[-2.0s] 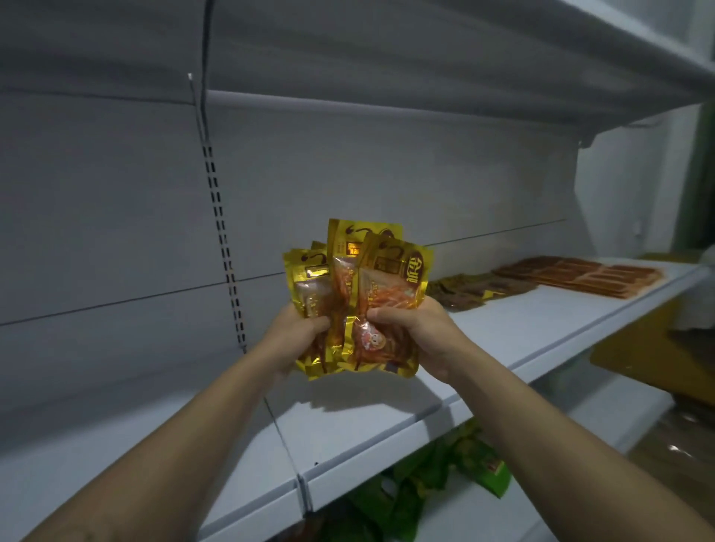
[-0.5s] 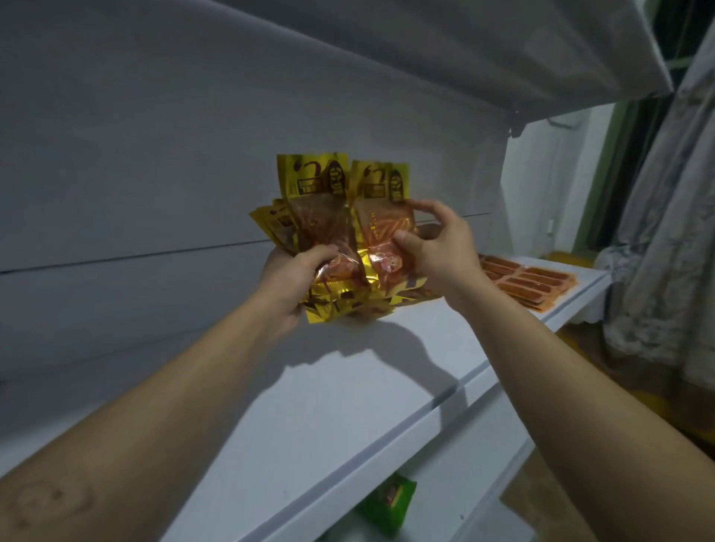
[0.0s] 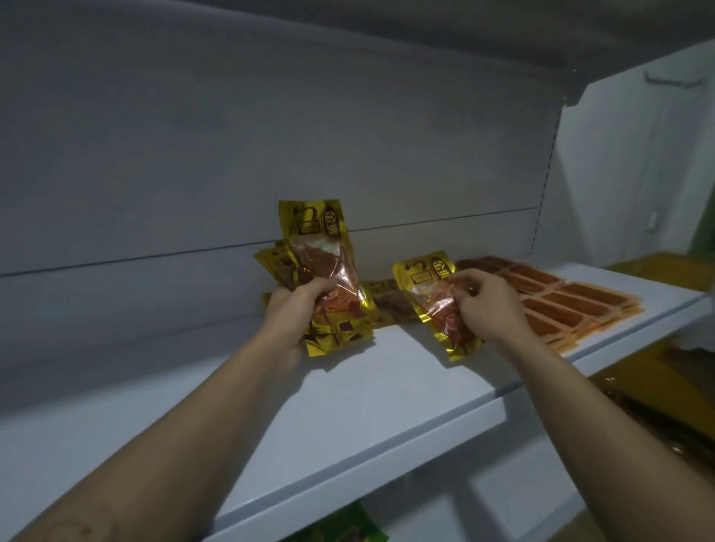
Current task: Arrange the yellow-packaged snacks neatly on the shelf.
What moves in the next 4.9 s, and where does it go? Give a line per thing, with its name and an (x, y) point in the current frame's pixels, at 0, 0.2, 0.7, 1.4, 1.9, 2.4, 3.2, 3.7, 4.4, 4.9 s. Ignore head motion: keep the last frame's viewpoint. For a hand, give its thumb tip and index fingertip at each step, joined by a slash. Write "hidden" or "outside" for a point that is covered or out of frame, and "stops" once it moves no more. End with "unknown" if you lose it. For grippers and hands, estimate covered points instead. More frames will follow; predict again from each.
gold spicy strip packet: (438, 305) (432, 316) (430, 320) (466, 328) stops
gold spicy strip packet: (326, 268) (337, 261) (335, 259) (366, 268) (398, 267) (405, 336) (415, 343) stops
gold spicy strip packet: hidden hidden hidden hidden (314, 265) (309, 276) (351, 277) (381, 343) (376, 346) (382, 359)
gold spicy strip packet: hidden hidden hidden hidden hidden hidden hidden (261, 304) (276, 325) (295, 309)
left hand: (338, 282)/(334, 284) (350, 274)/(350, 276) (349, 271)/(358, 271) (367, 259)/(387, 267) (330, 263)/(321, 257) (325, 271)/(317, 271) (344, 256)/(358, 266) (259, 281)/(246, 277) (281, 306)/(270, 300) (276, 302)/(284, 301)
right hand: (457, 289)/(443, 280) (449, 300)/(435, 293) (419, 337)/(421, 309) (374, 291)/(389, 244) (414, 277)/(417, 252) (394, 344)/(393, 315) (363, 275)/(390, 249) (383, 315)/(382, 302) (395, 314)/(399, 308) (308, 288)/(330, 256)

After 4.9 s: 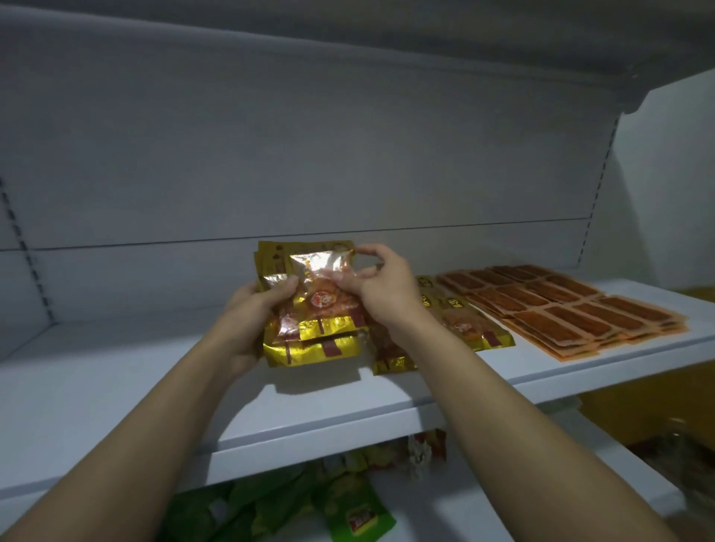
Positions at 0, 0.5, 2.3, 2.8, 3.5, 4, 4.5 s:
gold spicy strip packet: (316, 293) (355, 352) stops
gold spicy strip packet: (307, 349) (256, 346) (199, 343) stops
gold spicy strip packet: (319, 298) (319, 298) (319, 298) (319, 298) (319, 298) (324, 306) (357, 291)
gold spicy strip packet: (367, 290) (367, 290) hidden hidden (391, 286) (388, 289) (394, 287)
left hand: (299, 283)/(307, 284) (254, 332)/(255, 329) unknown
right hand: (326, 274)/(349, 249) (357, 323)/(369, 321) (419, 291)/(433, 291) (416, 290)/(437, 284) (425, 284)/(436, 287) (401, 293)/(424, 293) (397, 294)/(424, 295)

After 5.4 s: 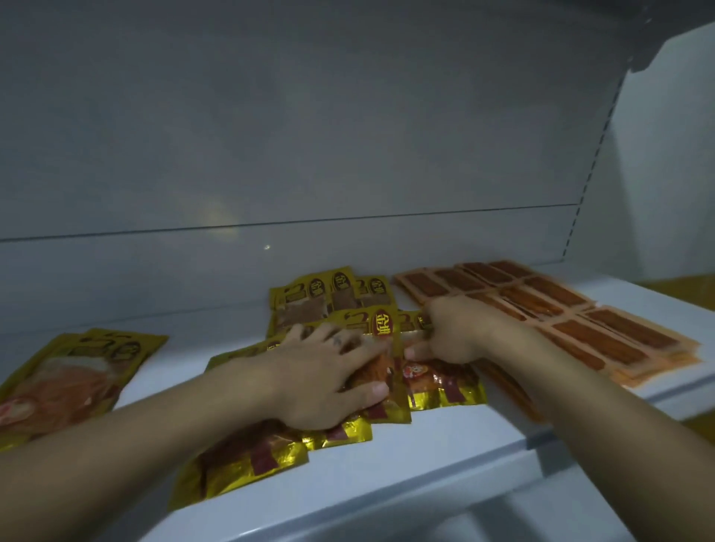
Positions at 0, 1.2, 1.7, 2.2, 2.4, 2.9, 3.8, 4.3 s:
gold spicy strip packet: (438, 367) (419, 351) (421, 348) (436, 355) stops
gold spicy strip packet: (330, 402) (320, 380) stops
gold spicy strip packet: (240, 430) (258, 410) (243, 397) (237, 404) (245, 406) stops
gold spicy strip packet: (67, 386) (67, 386) (67, 386) (141, 352) (146, 326) (228, 233) (232, 290) (236, 295)
gold spicy strip packet: hidden hidden hidden (150, 372) (152, 374) (138, 260) (109, 339) (109, 339)
left hand: (385, 385)/(394, 335) (299, 457)/(302, 380) (175, 377)/(149, 322) (107, 397)/(62, 344) (111, 366)/(92, 338) (137, 265)/(140, 265) (217, 303)/(194, 308) (216, 309)/(198, 308)
right hand: (400, 351)/(426, 335) (401, 389)/(382, 332) (389, 384)/(370, 327) (132, 406)/(162, 356) (92, 375)/(150, 323) (205, 248)/(239, 250) (235, 356)/(261, 329) (247, 355)/(231, 341)

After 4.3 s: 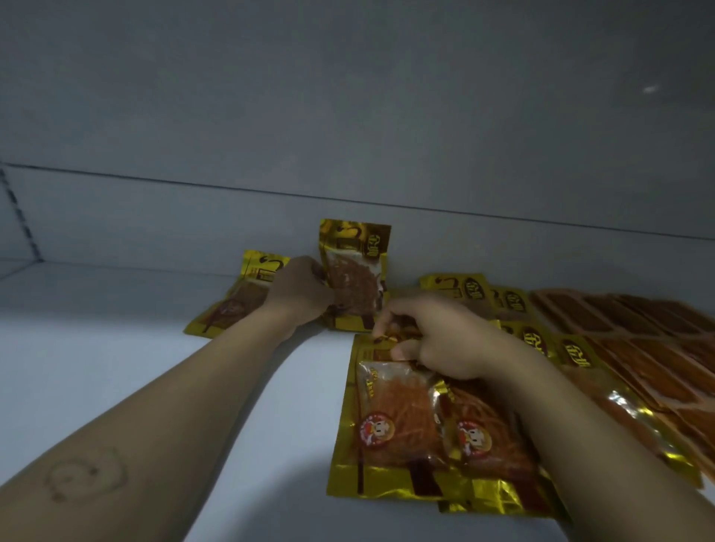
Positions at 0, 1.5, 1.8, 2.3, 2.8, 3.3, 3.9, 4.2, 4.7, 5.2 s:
gold spicy strip packet: (539, 399) (539, 399) (539, 399) (539, 399) (539, 399) (544, 382) (541, 384) (544, 386) (548, 390) (548, 390)
gold spicy strip packet: (492, 438) (492, 438) (492, 438) (492, 438) (492, 438) (506, 414) (492, 399) (484, 401) stops
gold spicy strip packet: (397, 419) (394, 417) (394, 412) (387, 412) (381, 406) (417, 419) (402, 411) (394, 409) stops
gold spicy strip packet: (354, 275) (382, 297) (381, 296) (381, 296) (381, 296) (381, 296) (381, 296) (381, 296) (381, 296) hidden
gold spicy strip packet: (238, 298) (238, 298) (238, 298) (238, 298) (238, 298) (238, 298) (238, 298) (238, 298) (251, 309) (357, 290)
gold spicy strip packet: (456, 291) (437, 297) (435, 297) (440, 303) (455, 288) stops
left hand: (346, 290)/(329, 285) (433, 352)/(423, 309) (427, 372)/(424, 320) (422, 370)/(424, 315) (412, 351)/(416, 304) (533, 531)/(524, 383) (515, 491)/(500, 403) (395, 378)/(387, 322) (253, 346)/(261, 332) (356, 298)/(373, 296)
right hand: (385, 352)/(373, 334) (433, 301)/(459, 295) (427, 310)/(447, 291) (427, 297)/(445, 293) (460, 247)/(460, 247) (562, 405)/(554, 355) (557, 435)/(535, 382) (530, 409)/(516, 355) (273, 416)/(281, 368) (412, 402)/(413, 364)

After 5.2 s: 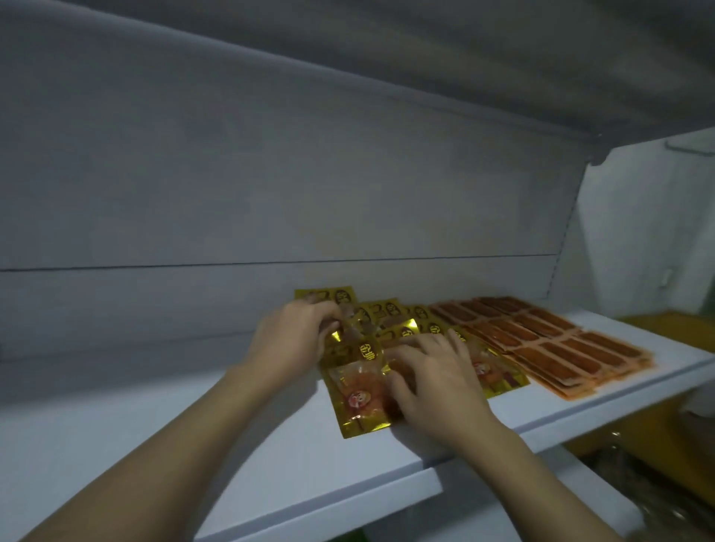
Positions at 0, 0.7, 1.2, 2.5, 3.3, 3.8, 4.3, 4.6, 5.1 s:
gold spicy strip packet: (333, 315) (383, 306) (383, 306) hidden hidden hidden hidden hidden hidden
left hand: (337, 318)/(345, 316) (385, 327)/(376, 324) (330, 353)/(311, 329) unknown
right hand: (386, 365)/(379, 349) (453, 362)/(444, 346) (364, 345)/(360, 311) unknown

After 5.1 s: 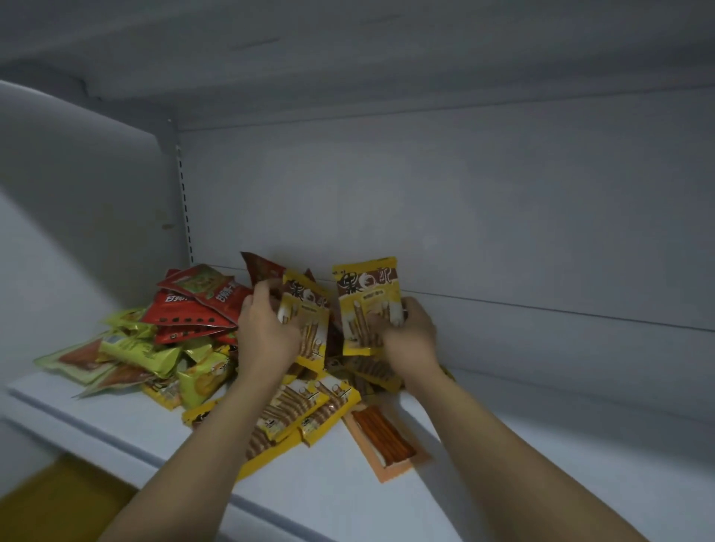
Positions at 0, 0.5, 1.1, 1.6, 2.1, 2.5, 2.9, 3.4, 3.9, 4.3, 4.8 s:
yellow biscuit stick packet: (369, 306) (385, 331) (370, 385) (361, 383) (363, 373) (382, 357) (390, 364) (407, 356) (409, 361) (433, 340) (430, 343)
yellow biscuit stick packet: (304, 321) (363, 318) (340, 361) (321, 400) (320, 399) (341, 377) (348, 383) (365, 374) (370, 380) (391, 353) (387, 356)
yellow biscuit stick packet: (288, 407) (285, 404) (281, 401) (275, 409) (290, 387) (328, 389) (339, 391) (355, 382) (360, 387) (381, 363) (377, 366)
yellow biscuit stick packet: (240, 438) (240, 438) hidden hidden hidden hidden (249, 439) (291, 412) (330, 423) (324, 417) (286, 398)
yellow biscuit stick packet: (331, 409) (331, 409) (331, 409) (331, 409) (331, 409) (331, 409) (331, 409) (320, 424) (310, 439) (300, 453) (306, 438)
left hand: (305, 313)/(279, 281) (359, 317)/(362, 305) (264, 395)/(233, 395) (284, 405)/(242, 389) (275, 378)/(270, 352) (294, 383)/(291, 372) (249, 417)/(194, 392) (276, 396)/(273, 412) (338, 389)/(298, 372) (317, 391)/(305, 389) (266, 371)/(273, 379)
right hand: (370, 311)/(380, 307) (384, 345)/(383, 335) (370, 371)/(372, 375) (363, 367)/(359, 381) (360, 366)/(350, 371) (379, 354)/(371, 355) (383, 356)/(379, 362) (395, 352)/(395, 360) (400, 353)/(401, 359) (426, 335)/(422, 339) (424, 337)/(421, 343)

